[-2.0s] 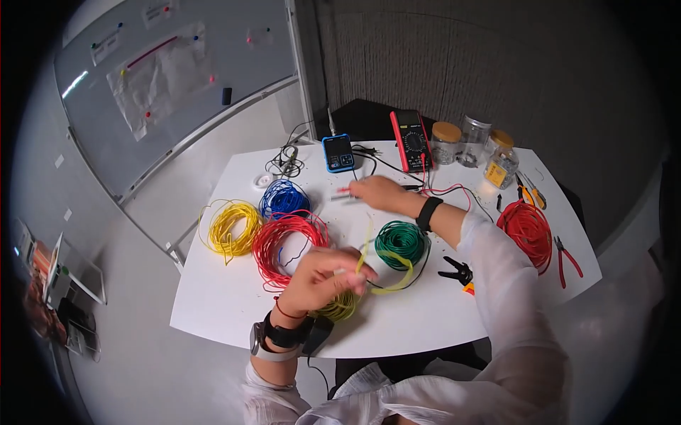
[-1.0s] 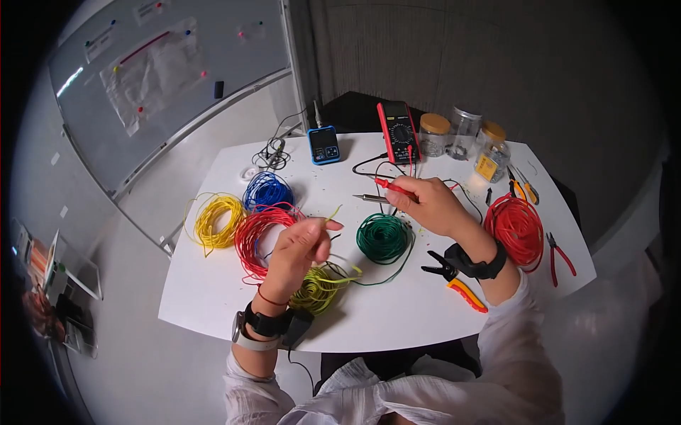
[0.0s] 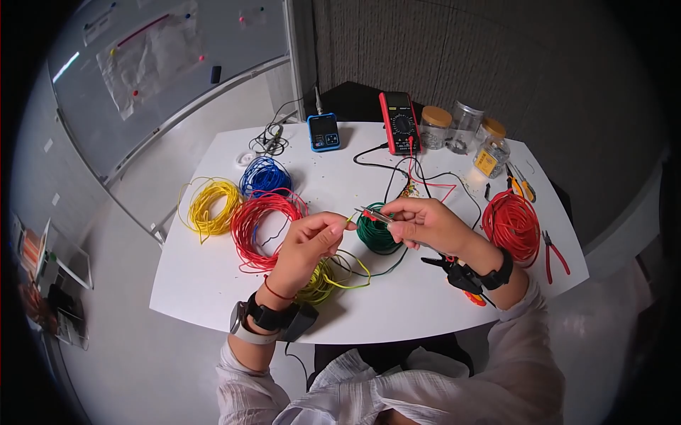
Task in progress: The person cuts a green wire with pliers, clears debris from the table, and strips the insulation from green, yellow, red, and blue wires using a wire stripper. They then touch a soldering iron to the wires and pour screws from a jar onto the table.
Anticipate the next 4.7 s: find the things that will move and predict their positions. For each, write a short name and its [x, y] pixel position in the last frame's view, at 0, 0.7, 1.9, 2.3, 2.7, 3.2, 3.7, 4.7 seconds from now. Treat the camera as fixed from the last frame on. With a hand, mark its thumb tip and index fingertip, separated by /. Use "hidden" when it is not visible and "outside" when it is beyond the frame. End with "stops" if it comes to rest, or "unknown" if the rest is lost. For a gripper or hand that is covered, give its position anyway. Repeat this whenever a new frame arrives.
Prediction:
red multimeter probe: [381, 218] [395, 226] [398, 223] [399, 222] [402, 227] [396, 223] [392, 230] [390, 226]
left hand: [339, 226]/[351, 230] [340, 227]/[353, 231] [340, 226]/[355, 225] [345, 228]/[358, 229] [346, 228]/[360, 228] [349, 229]/[364, 225] [352, 232]/[366, 224] [359, 240]/[371, 235]
right hand: [390, 227]/[377, 217] [389, 238]/[379, 223] [393, 235]/[383, 219] [394, 235]/[387, 216] [392, 240]/[384, 221] [390, 232]/[382, 220] [390, 239]/[394, 236] [386, 233]/[394, 245]

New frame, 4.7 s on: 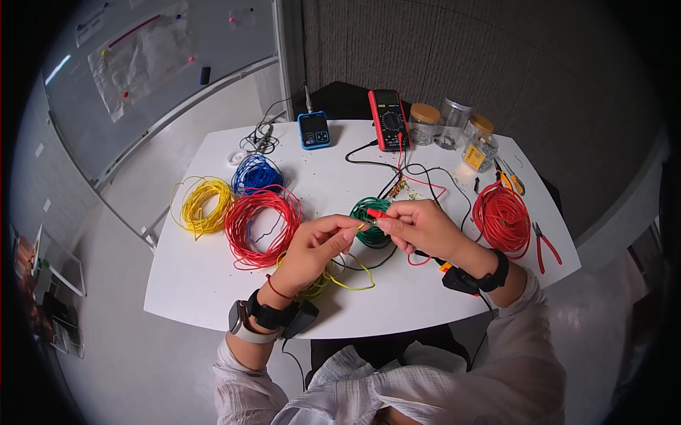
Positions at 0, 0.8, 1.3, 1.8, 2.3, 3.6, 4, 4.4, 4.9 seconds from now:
gray soldering iron: hidden [425, 101] [357, 137] [327, 159] [325, 162] stops
red multimeter probe: [383, 217] [433, 95] [329, 167] [313, 179] [316, 212] stops
yellow-green wire coil: [313, 279] [309, 277] [296, 265] [296, 264] [297, 265] [306, 275] stops
dark green wire coil: [371, 221] [371, 221] [371, 221] [371, 221] [371, 221] [387, 225] [400, 239] [388, 232] [367, 220]
left hand: [354, 231]/[365, 227] [361, 256]/[364, 256] [370, 285]/[370, 284] [370, 291]/[369, 289] [370, 291]/[369, 289] [379, 334]/[386, 321] [290, 249]/[296, 237] [330, 238]/[333, 230] [325, 224]/[334, 223]
right hand: [380, 223]/[388, 236] [403, 102]/[411, 100] [329, 167]/[325, 164] [318, 181]/[311, 173] [362, 190]/[356, 173] [326, 247]/[322, 239] [335, 238]/[335, 246] [333, 250]/[328, 248] [313, 170]/[317, 171]

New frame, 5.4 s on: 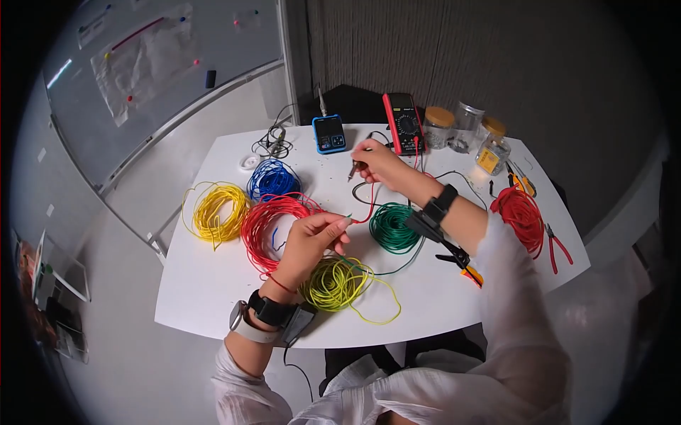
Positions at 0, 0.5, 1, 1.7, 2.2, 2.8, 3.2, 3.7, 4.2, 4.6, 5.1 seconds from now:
gray soldering iron: [360, 159] [374, 179] [372, 182] [358, 166] [347, 167] [342, 172] [342, 175] [341, 175] [349, 171] [345, 170] [327, 173]
left hand: [343, 224]/[349, 227] [345, 224]/[350, 225] [345, 225]/[352, 226] [333, 254]/[343, 238] [287, 234]/[283, 222] [306, 225]/[310, 215] [305, 227]/[310, 215] [302, 225]/[306, 223] [302, 243]/[299, 229] [203, 224]/[196, 214] [266, 223]/[268, 219]
right hand: [350, 156]/[355, 155] [370, 173]/[368, 178] [368, 176]/[365, 181] [359, 155]/[354, 163] [347, 163]/[342, 168] [344, 168]/[335, 175] [345, 169]/[337, 175] [344, 169]/[335, 177] [357, 163]/[346, 172] [352, 161]/[344, 172] [334, 162]/[327, 170]

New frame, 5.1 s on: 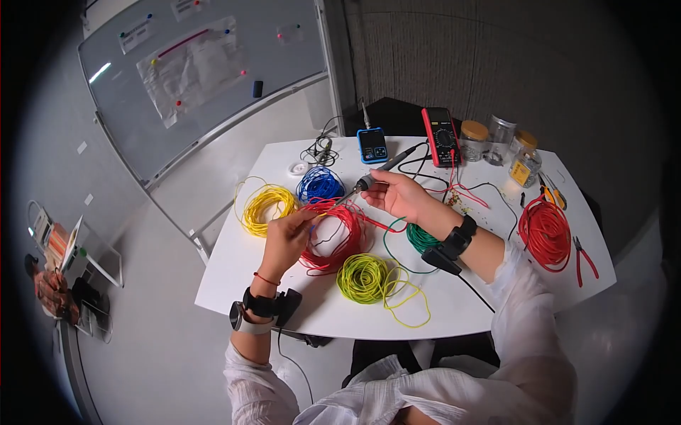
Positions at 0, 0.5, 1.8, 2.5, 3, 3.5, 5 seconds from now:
gray soldering iron: [369, 180] [367, 182] [401, 178] [462, 173] [472, 172] [386, 161] [327, 197]
red multimeter probe: [378, 224] [378, 224] [378, 224] [378, 224] [378, 224] [378, 224] [492, 215]
left hand: [313, 220]/[315, 217] [316, 221]/[321, 217] [271, 283]/[271, 290] [358, 213]/[361, 214] [378, 229]/[381, 219] [383, 163]/[379, 167] [332, 201]/[338, 203]
right hand: [375, 170]/[369, 176] [372, 173]/[365, 180] [401, 167]/[397, 178] [456, 158]/[460, 177] [471, 160]/[462, 172] [374, 150]/[381, 158] [498, 200]/[489, 179]

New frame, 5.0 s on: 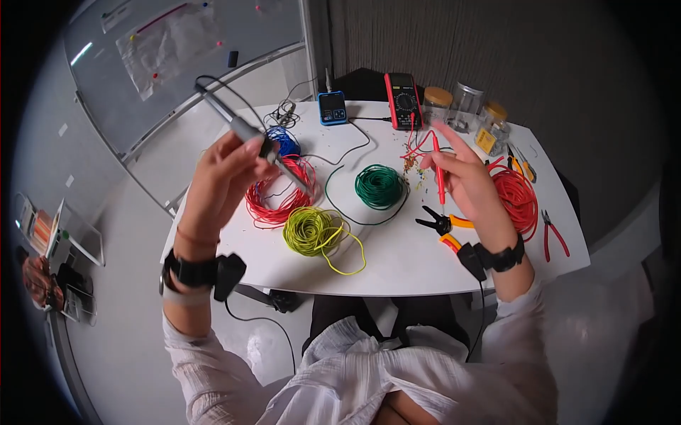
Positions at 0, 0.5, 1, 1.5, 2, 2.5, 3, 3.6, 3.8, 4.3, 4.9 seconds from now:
gray soldering iron: [250, 138] [243, 187] [247, 184] stops
red multimeter probe: [438, 170] [413, 204] [407, 200] [402, 212] [402, 212] [404, 213] [399, 207] [396, 208] [396, 205] [393, 209] [393, 210]
left hand: [252, 140]/[262, 144] [262, 204]/[256, 175] [268, 198]/[257, 171] [271, 197]/[261, 172] [270, 195]/[265, 173] [275, 198]/[266, 172] [276, 197]/[268, 173] [276, 197]/[266, 173] stops
right hand: [438, 150]/[431, 131] [409, 176]/[412, 152] [441, 185]/[416, 182] [433, 193]/[409, 193] [433, 192]/[409, 191] [436, 193]/[410, 193] [431, 189]/[406, 190] [426, 192]/[402, 190] [426, 189]/[403, 188] [425, 191]/[400, 191] [425, 192]/[400, 193]

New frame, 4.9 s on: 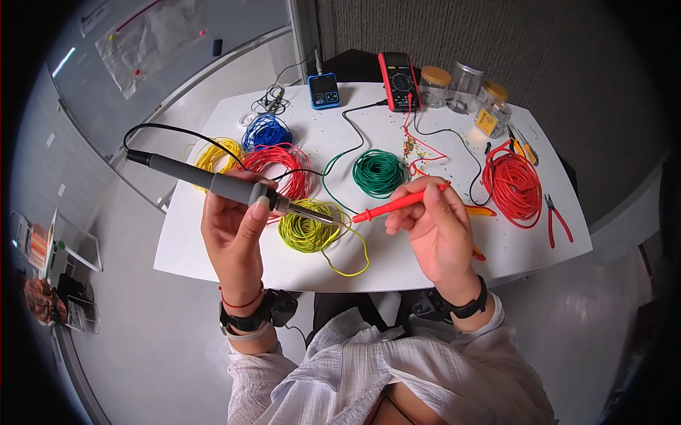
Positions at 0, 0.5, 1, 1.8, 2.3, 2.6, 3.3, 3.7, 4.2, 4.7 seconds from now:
gray soldering iron: [236, 189] [224, 167] [254, 139] [259, 137] [189, 145] [169, 149] [186, 206] stops
red multimeter probe: [398, 203] [412, 165] [393, 158] [387, 154] [405, 136] [347, 122] [281, 178] stops
left hand: [263, 203]/[249, 176] [240, 179]/[239, 152] [288, 151]/[279, 133] [293, 149]/[281, 131] [198, 154]/[200, 130] [191, 158]/[186, 135] [219, 221]/[208, 196] [221, 217]/[209, 195] stops
right hand: [438, 186]/[409, 188] [451, 156]/[429, 155] [410, 157]/[394, 149] [406, 152]/[391, 145] [429, 137]/[409, 126] [365, 111]/[351, 110] [278, 187]/[271, 188] [280, 189]/[272, 188] [278, 183]/[271, 184] [278, 181]/[270, 183]

